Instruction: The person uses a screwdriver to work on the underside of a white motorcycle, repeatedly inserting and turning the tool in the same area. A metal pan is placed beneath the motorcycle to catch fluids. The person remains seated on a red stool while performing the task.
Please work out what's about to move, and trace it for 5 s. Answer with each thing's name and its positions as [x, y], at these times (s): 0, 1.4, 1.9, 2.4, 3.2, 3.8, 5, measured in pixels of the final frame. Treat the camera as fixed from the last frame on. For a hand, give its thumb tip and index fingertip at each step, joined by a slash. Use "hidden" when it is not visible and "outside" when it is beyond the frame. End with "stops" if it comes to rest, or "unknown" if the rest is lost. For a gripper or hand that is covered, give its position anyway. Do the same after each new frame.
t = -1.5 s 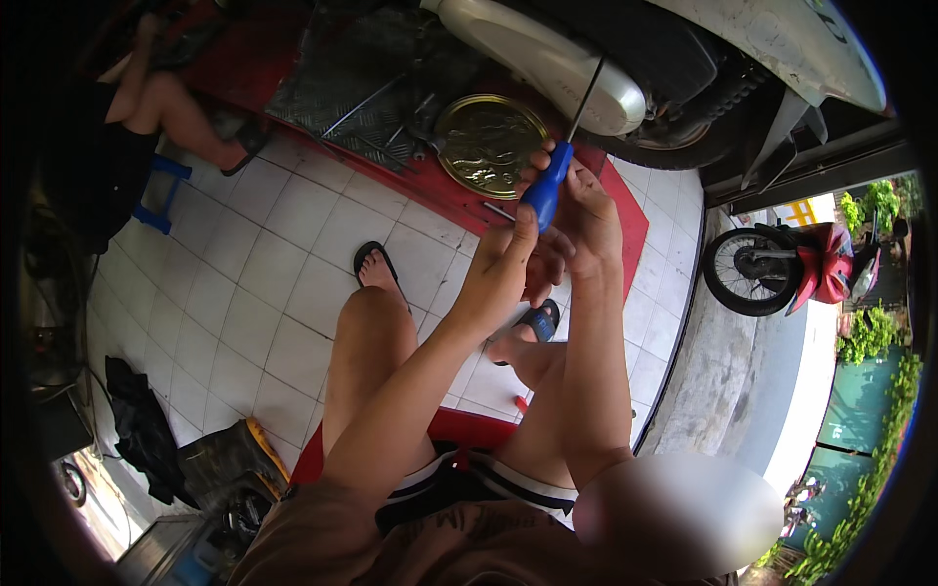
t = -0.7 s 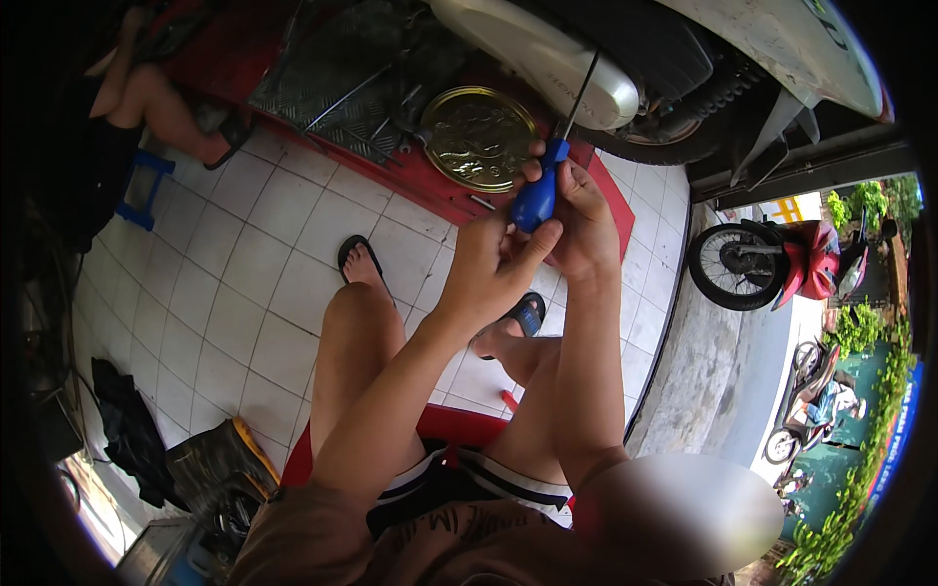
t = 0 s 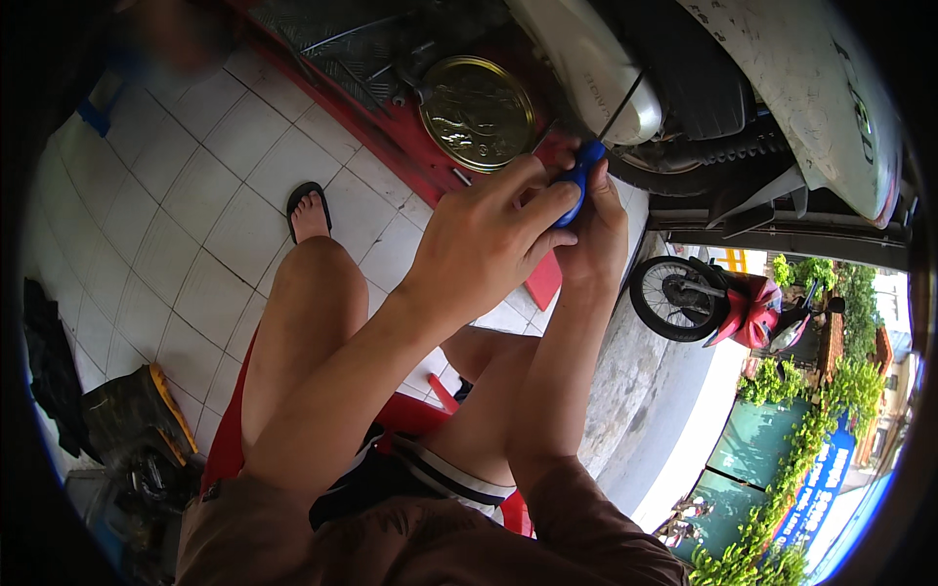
left hand: [570, 228]/[554, 194] [576, 195]/[552, 192] [560, 180]/[551, 220] [592, 228]/[550, 235] [574, 212]/[545, 212] [584, 205]/[573, 257] [582, 221]/[549, 218]
right hand: [609, 160]/[574, 143] [605, 161]/[576, 147] [605, 162]/[573, 158] [622, 165]/[588, 138] [613, 167]/[576, 153] [627, 169]/[592, 146] [617, 166]/[583, 150]

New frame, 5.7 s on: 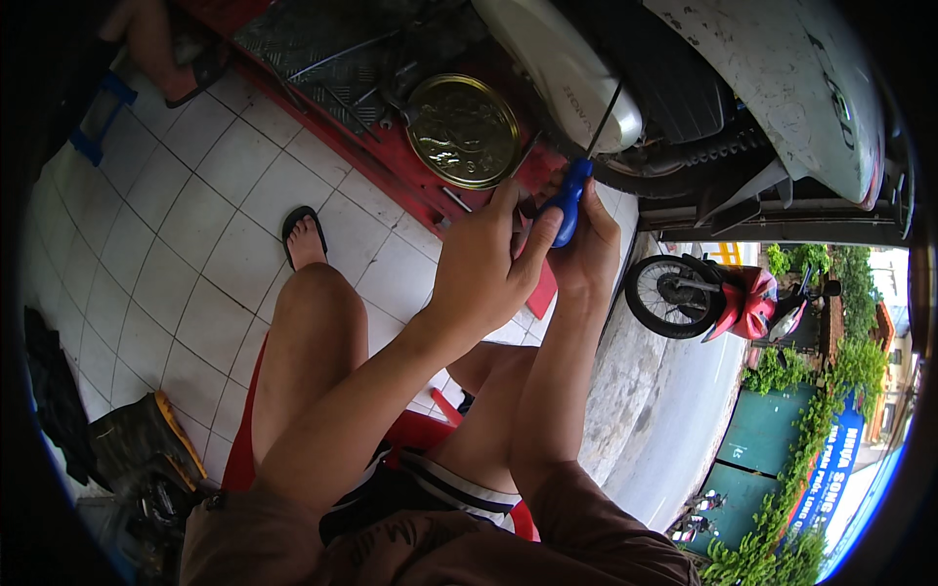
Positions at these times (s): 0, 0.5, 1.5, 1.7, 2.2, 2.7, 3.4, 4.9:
blue-handled screwdriver: [580, 167] [591, 163] [587, 169] [592, 165] [583, 174] [587, 159] [614, 177] [569, 236]
left hand: [555, 215]/[533, 226] [547, 201]/[567, 260] [575, 261]/[554, 264] [559, 202]/[572, 267] [559, 245]/[542, 230] [547, 185]/[538, 230] [591, 191]/[631, 241] [481, 322]/[471, 298]
right hand: [597, 180]/[565, 166] [602, 179]/[580, 154] [609, 172]/[578, 157] [620, 173]/[593, 154] [607, 174]/[577, 170] [614, 161]/[596, 137] [629, 189]/[619, 136] [560, 238]/[562, 242]

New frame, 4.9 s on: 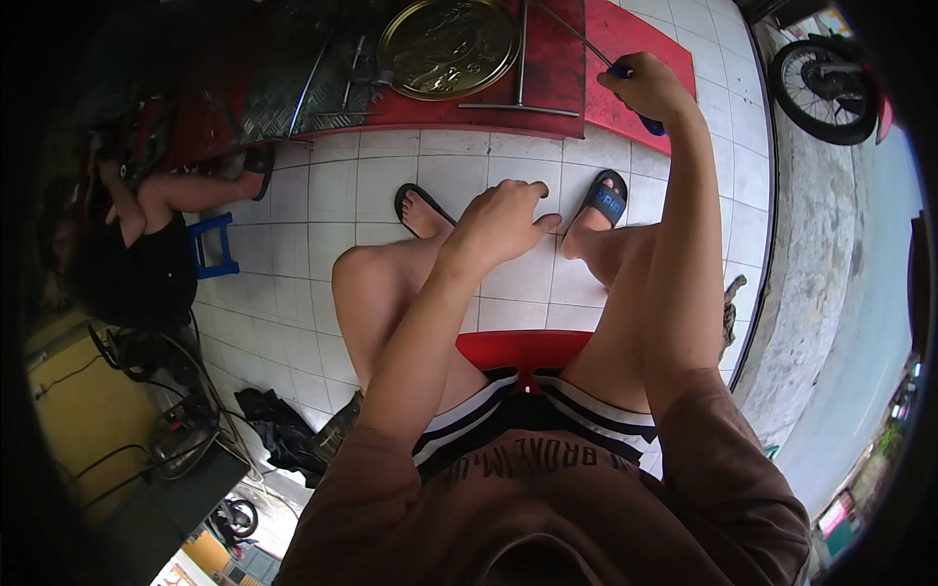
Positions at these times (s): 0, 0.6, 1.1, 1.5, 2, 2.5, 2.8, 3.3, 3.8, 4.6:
blue-handled screwdriver: [616, 69] [630, 82] [631, 83] [582, 87] [570, 78] [571, 83] [569, 87] [568, 76] [507, 74] [506, 38]
small dark screw: hidden hidden hidden hidden [410, 35] [416, 41] [405, 38] outside outside hidden
left hand: [553, 217]/[537, 195] [495, 55]/[492, 50] [498, 62]/[496, 56] [391, 52]/[396, 52] [391, 37]/[401, 35] [399, 39]/[410, 40] [388, 36]/[394, 37] [384, 22]/[374, 22] outside outside
right hand: [602, 78]/[616, 80] [633, 90]/[630, 93] [620, 81]/[639, 105] [583, 88]/[580, 87] [577, 83]/[572, 81] [577, 90]/[575, 87] [570, 99]/[582, 83] [567, 87]/[578, 74] [494, 89]/[513, 82] [495, 39]/[518, 44]

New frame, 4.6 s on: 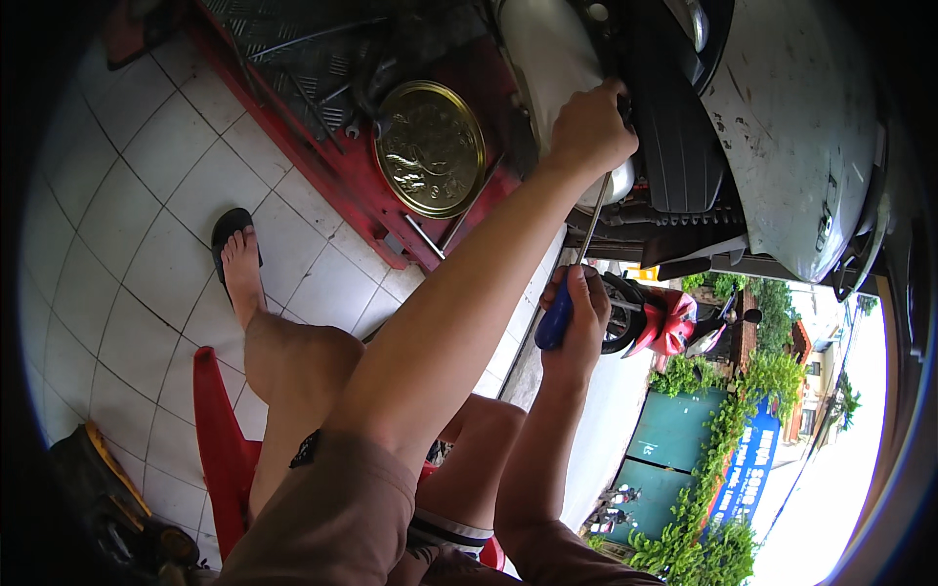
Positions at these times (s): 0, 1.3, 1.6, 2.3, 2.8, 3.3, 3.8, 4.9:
blue-handled screwdriver: [576, 268] [580, 153] [587, 136] [605, 110] [587, 102] [591, 95] [582, 113] [581, 104]
left hand: [629, 130]/[621, 97] [551, 79]/[488, 109] [570, 149]/[522, 234] [602, 153]/[547, 150] [572, 172]/[516, 169] [561, 176]/[519, 152] [569, 184]/[517, 180] [550, 172]/[488, 148]
right hand: [576, 268]/[571, 273] [579, 154]/[578, 141] [578, 125]/[573, 107] [597, 113]/[578, 87] [583, 118]/[564, 102] [592, 99]/[573, 68] [579, 124]/[550, 95] [583, 117]/[557, 99]

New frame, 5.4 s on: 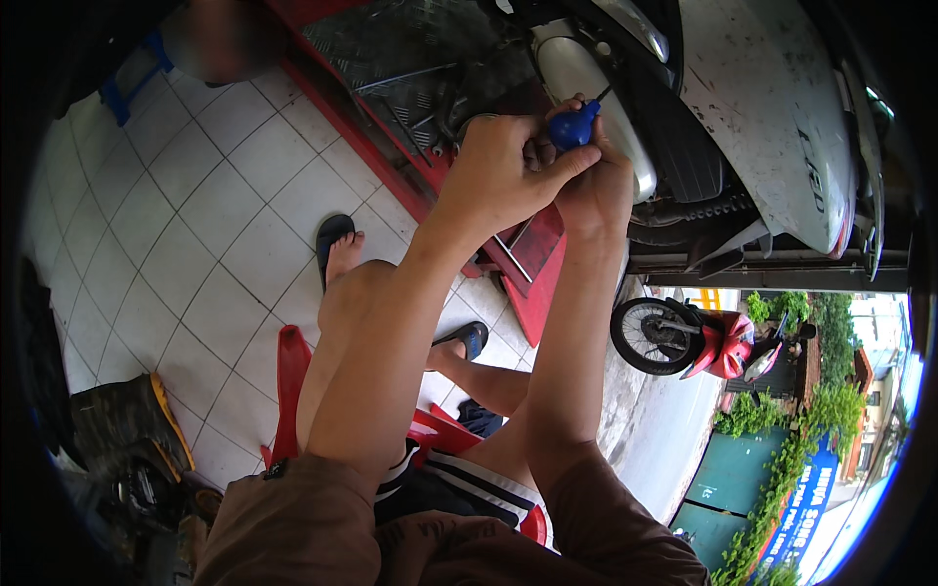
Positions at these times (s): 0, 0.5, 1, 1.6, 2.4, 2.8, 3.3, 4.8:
blue-handled screwdriver: [589, 110] [580, 99] [584, 109] [576, 108] [583, 108] [562, 115] [582, 107] [571, 106]
left hand: [588, 156]/[546, 154] [576, 131]/[536, 130] [588, 148]/[569, 113] [559, 153]/[535, 142] [572, 128]/[561, 164] [527, 155]/[530, 121] [572, 140]/[541, 158] [549, 147]/[513, 146]
right hand: [601, 117]/[582, 98] [590, 120]/[561, 109] [600, 108]/[580, 100] [594, 111]/[566, 108] [592, 110]/[573, 98] [567, 111]/[560, 110] [585, 111]/[574, 106] [575, 113]/[563, 105]

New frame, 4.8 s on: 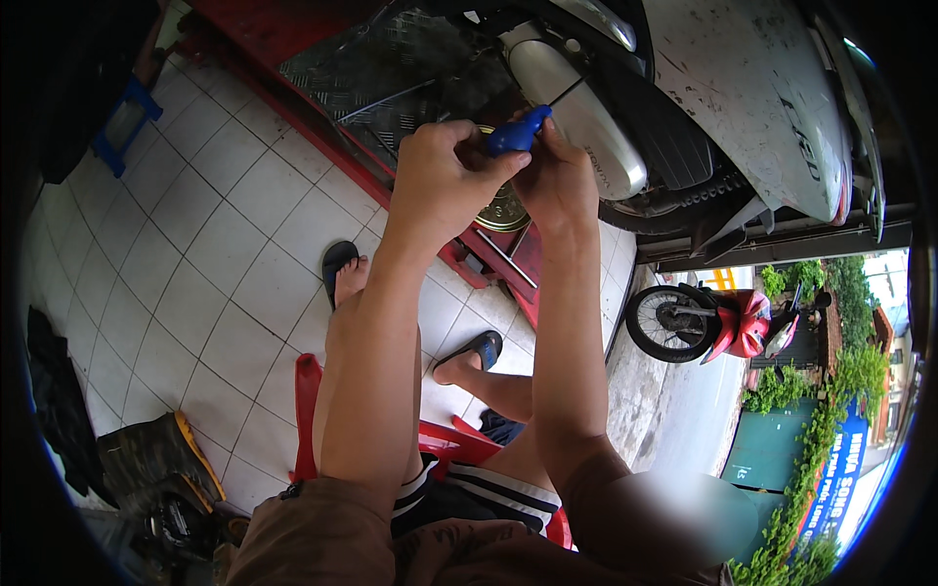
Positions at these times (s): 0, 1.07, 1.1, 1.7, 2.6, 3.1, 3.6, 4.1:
blue-handled screwdriver: [541, 113] [554, 115] [554, 114] [549, 117] [541, 103] [540, 117] [558, 131] [557, 267]
left hand: [522, 159]/[487, 163] [544, 163]/[510, 155] [544, 161]/[511, 154] [520, 167]/[510, 140] [531, 122]/[523, 135] [514, 163]/[500, 142] [564, 183]/[535, 209] [546, 318]/[529, 310]
right hand: [548, 118]/[535, 112] [569, 111]/[553, 110] [569, 112]/[553, 110] [552, 114]/[546, 112] [565, 104]/[543, 94] [556, 119]/[534, 119] [576, 130]/[551, 124] [556, 267]/[541, 266]

